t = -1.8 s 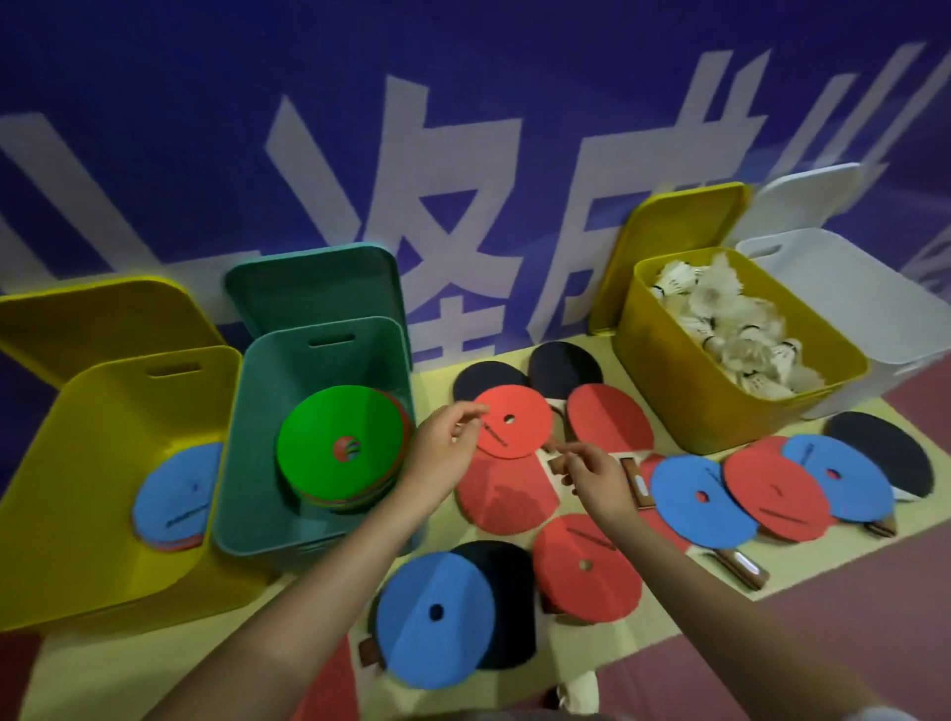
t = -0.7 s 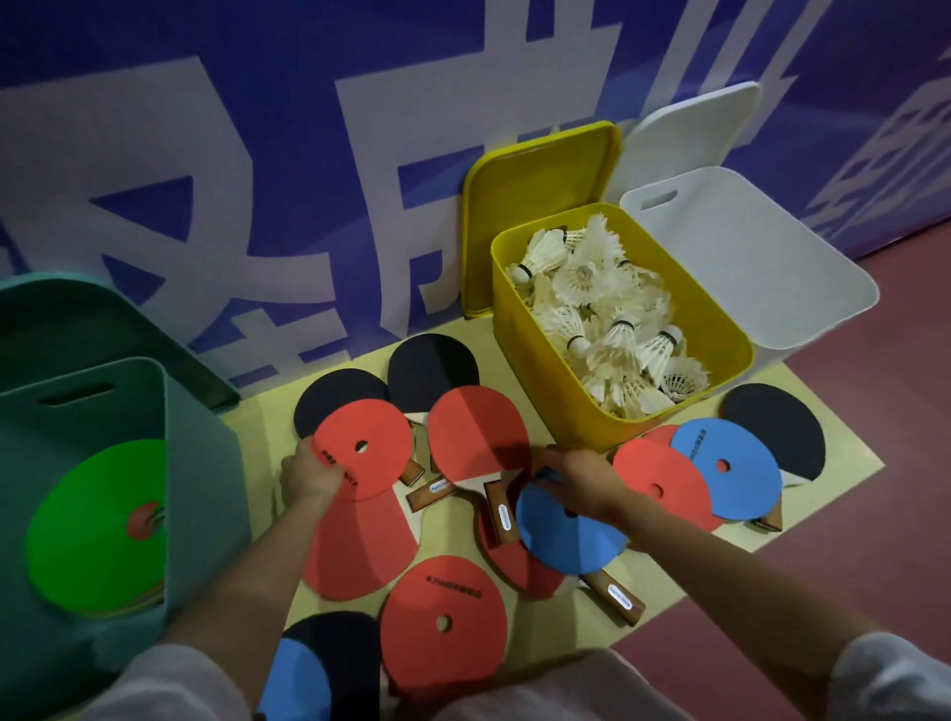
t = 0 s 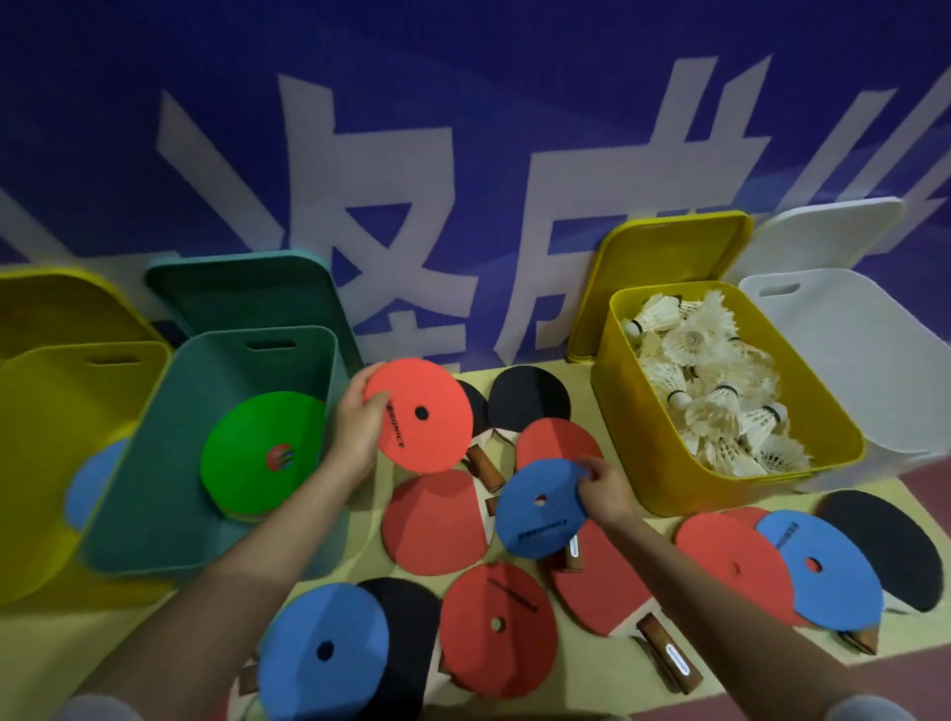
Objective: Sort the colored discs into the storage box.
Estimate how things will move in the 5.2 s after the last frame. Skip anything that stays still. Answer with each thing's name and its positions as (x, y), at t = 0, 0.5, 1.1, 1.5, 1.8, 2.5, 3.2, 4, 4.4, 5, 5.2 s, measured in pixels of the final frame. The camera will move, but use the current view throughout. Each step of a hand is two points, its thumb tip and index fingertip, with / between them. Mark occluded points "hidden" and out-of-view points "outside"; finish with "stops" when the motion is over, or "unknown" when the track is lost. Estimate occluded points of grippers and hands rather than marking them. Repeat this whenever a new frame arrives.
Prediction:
red disc: (421, 415) (218, 423) outside (58, 470) (92, 485) (85, 526) hidden hidden hidden hidden hidden
blue disc: (541, 505) (377, 458) (145, 456) (156, 442) (147, 439) (82, 475) (81, 498) stops
red disc: (736, 566) (736, 566) (736, 566) (736, 566) (736, 566) (736, 566) (736, 566) (736, 566) (736, 566) (735, 569) (700, 561)
blue disc: (819, 568) (819, 568) (819, 568) (819, 568) (819, 568) (819, 568) (819, 568) (819, 568) (813, 556) (794, 571) (776, 573)
left hand: (384, 392)/(386, 365) (192, 390)/(198, 359) outside (45, 457)/(62, 434) (76, 472)/(72, 453) outside outside (486, 531)/(504, 505) (680, 550)/(664, 526) (688, 545)/(687, 516) (642, 528)/(648, 503)
right hand: (581, 481)/(579, 463) (446, 428)/(437, 406) (215, 426)/(214, 407) (212, 425)/(212, 406) (197, 413)/(192, 391) (106, 446)/(116, 426) (84, 427)/(72, 415) (599, 545)/(589, 546) (823, 566)/(848, 563) (849, 572)/(851, 544) (840, 575)/(837, 545)

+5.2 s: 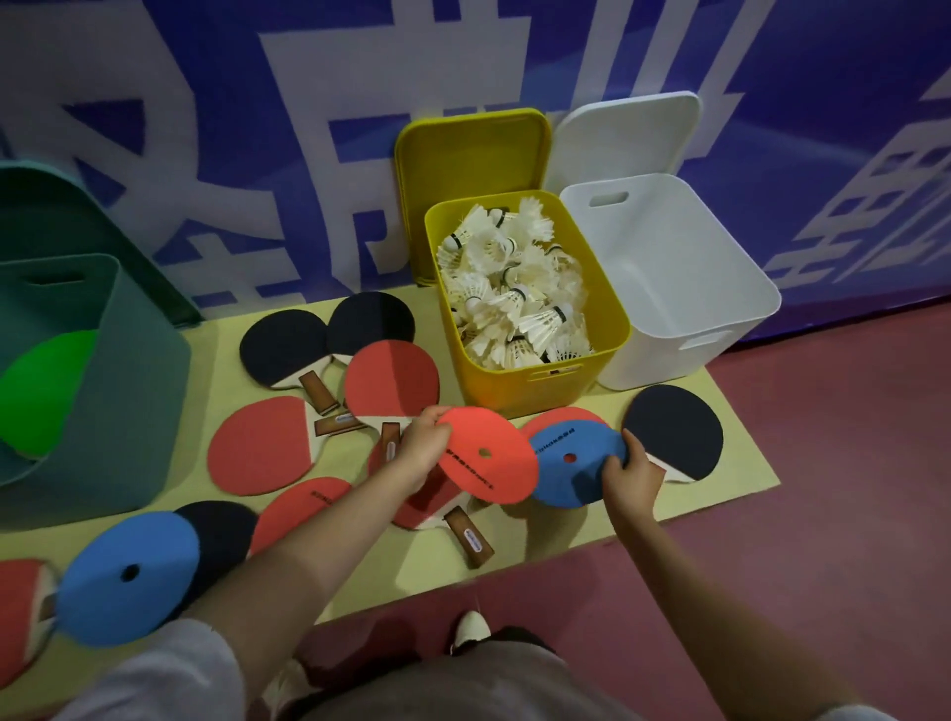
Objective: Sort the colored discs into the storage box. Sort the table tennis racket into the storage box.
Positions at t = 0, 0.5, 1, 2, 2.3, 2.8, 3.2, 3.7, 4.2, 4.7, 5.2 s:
red disc: (486, 453) (256, 416) outside outside outside outside outside hidden hidden hidden hidden
blue disc: (574, 461) (376, 445) (23, 366) outside outside outside outside stops
left hand: (442, 430)/(456, 409) (238, 392)/(241, 361) outside outside outside outside outside outside (91, 503)/(113, 487) (160, 558)/(96, 539) (88, 553)/(88, 522)
right hand: (612, 454)/(622, 431) (437, 425)/(441, 403) (163, 341)/(156, 314) outside outside outside outside (118, 421)/(104, 408) (367, 470)/(382, 453) (380, 462)/(385, 470) (380, 426)/(386, 439)

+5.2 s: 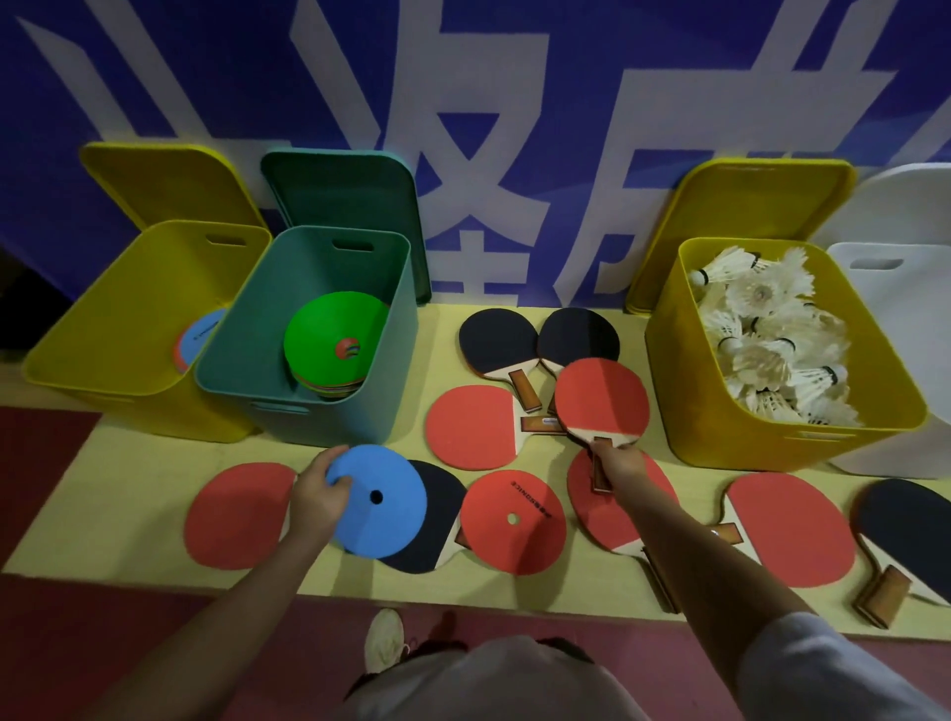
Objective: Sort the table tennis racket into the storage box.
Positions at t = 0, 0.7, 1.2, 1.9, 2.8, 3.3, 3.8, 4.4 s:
blue disc: (376, 500) (414, 482) (406, 457) (125, 262) (7, 254) stops
red disc: (513, 520) (513, 520) (517, 513) (302, 276) (175, 284) (200, 330) stops
left hand: (343, 478)/(345, 452) (393, 456)/(400, 427) (384, 431)/(390, 401) (96, 258)/(80, 232) (95, 255)/(106, 241) (109, 275)/(129, 272) (108, 275)/(129, 271) (115, 236)/(113, 214)
right hand: (594, 440)/(595, 454) (514, 503)/(540, 458) (532, 480)/(534, 470) (352, 252)/(361, 233) (202, 257)/(204, 241) (211, 320)/(236, 307) (213, 314)/(229, 289) (180, 259)/(184, 239)

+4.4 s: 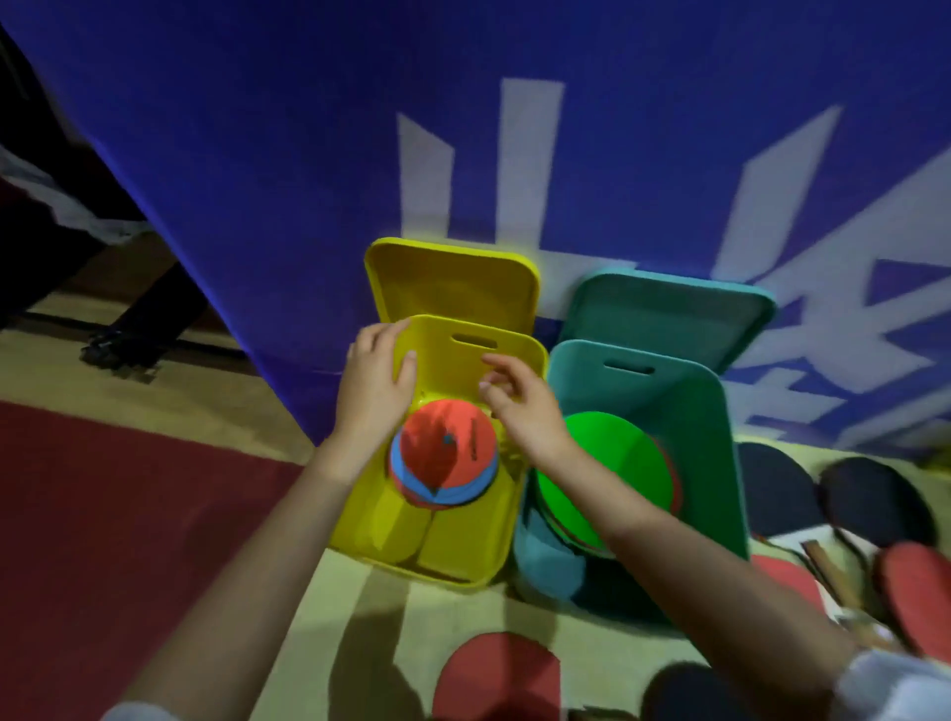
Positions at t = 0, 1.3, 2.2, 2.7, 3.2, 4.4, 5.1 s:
red table tennis racket: (917, 598) (934, 600) outside outside outside outside outside
red table tennis racket: (788, 584) (786, 620) (908, 572) outside outside outside outside
left hand: (410, 354)/(404, 324) (774, 608)/(737, 592) (877, 546)/(848, 506) outside outside outside outside
right hand: (480, 388)/(480, 362) outside outside outside outside outside outside

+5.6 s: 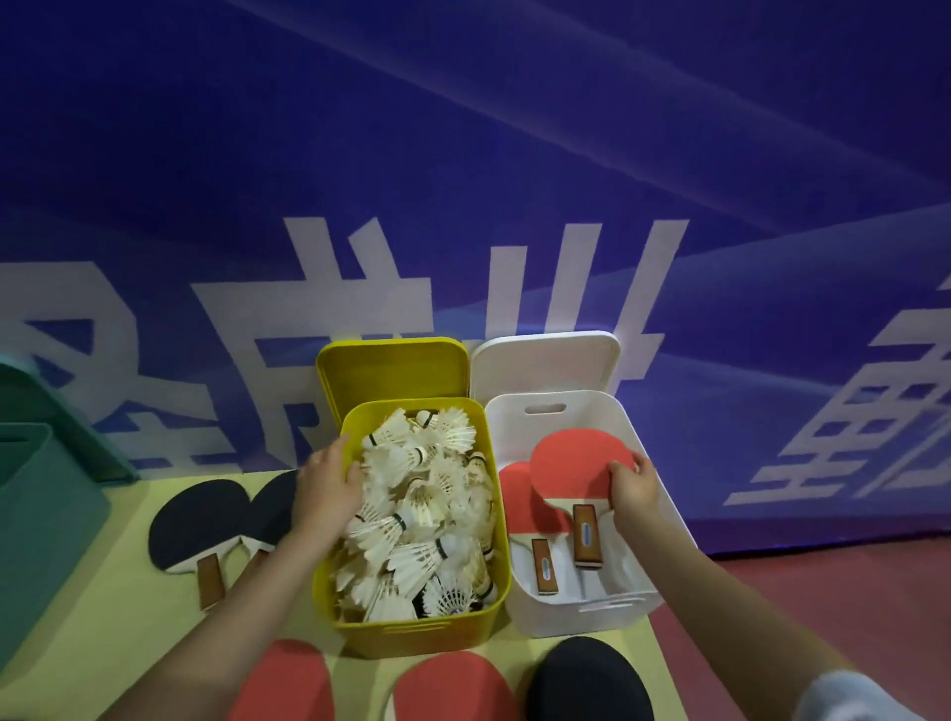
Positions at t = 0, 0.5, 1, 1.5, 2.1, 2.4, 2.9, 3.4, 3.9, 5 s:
red table tennis racket: (582, 470) (539, 480) (530, 496) (533, 504) stops
red table tennis racket: (452, 690) (452, 690) (452, 690) (452, 690) (452, 690) outside outside outside (453, 657) (450, 452)
black table tennis racket: (588, 684) (588, 684) (588, 684) (588, 684) (588, 684) (588, 704) (581, 705) (608, 719) (620, 644) (544, 477)
left hand: (356, 463)/(348, 436) (333, 485)/(338, 468) (332, 482)/(331, 466) (294, 572)/(308, 554) outside/(396, 693) (427, 709)/(402, 665) (445, 710)/(427, 654) (447, 708)/(443, 659) (396, 619)/(388, 560) (414, 444)/(394, 423)
right hand: (615, 464)/(624, 452) (560, 470)/(566, 458) (548, 489)/(568, 475) (573, 509)/(565, 492) outside outside outside/(643, 714) outside (698, 706)/(715, 651) (559, 442)/(551, 433)

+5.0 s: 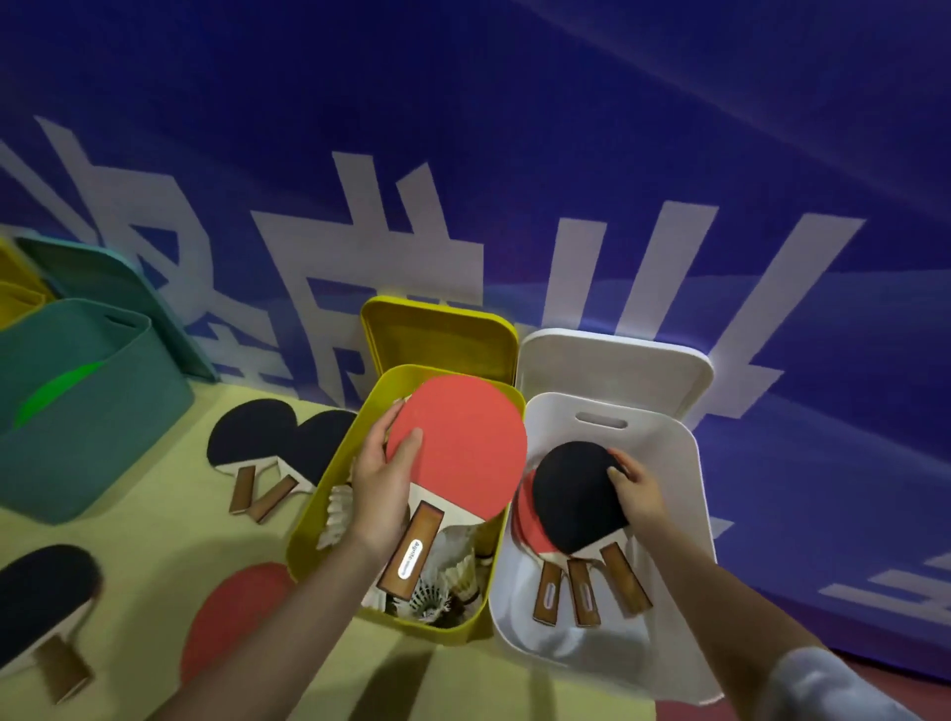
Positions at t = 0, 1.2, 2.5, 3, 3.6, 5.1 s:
red table tennis racket: (456, 447) (584, 479) (562, 512) (557, 528) stops
black table tennis racket: (581, 497) (575, 564) hidden hidden hidden hidden
black table tennis racket: (42, 602) (42, 602) (42, 602) (42, 602) (41, 602) (58, 544)
red table tennis racket: (238, 618) (238, 618) (238, 618) (238, 618) (242, 635) (157, 555)
left hand: (417, 428)/(406, 399) (489, 451)/(491, 416) (315, 487)/(318, 465) (211, 503)/(232, 490) (5, 617)/(4, 597) outside
right hand: (607, 465)/(601, 451) (632, 470)/(642, 448) (589, 491)/(611, 474) (336, 488)/(329, 465) (254, 609)/(270, 604) (175, 535)/(219, 492)

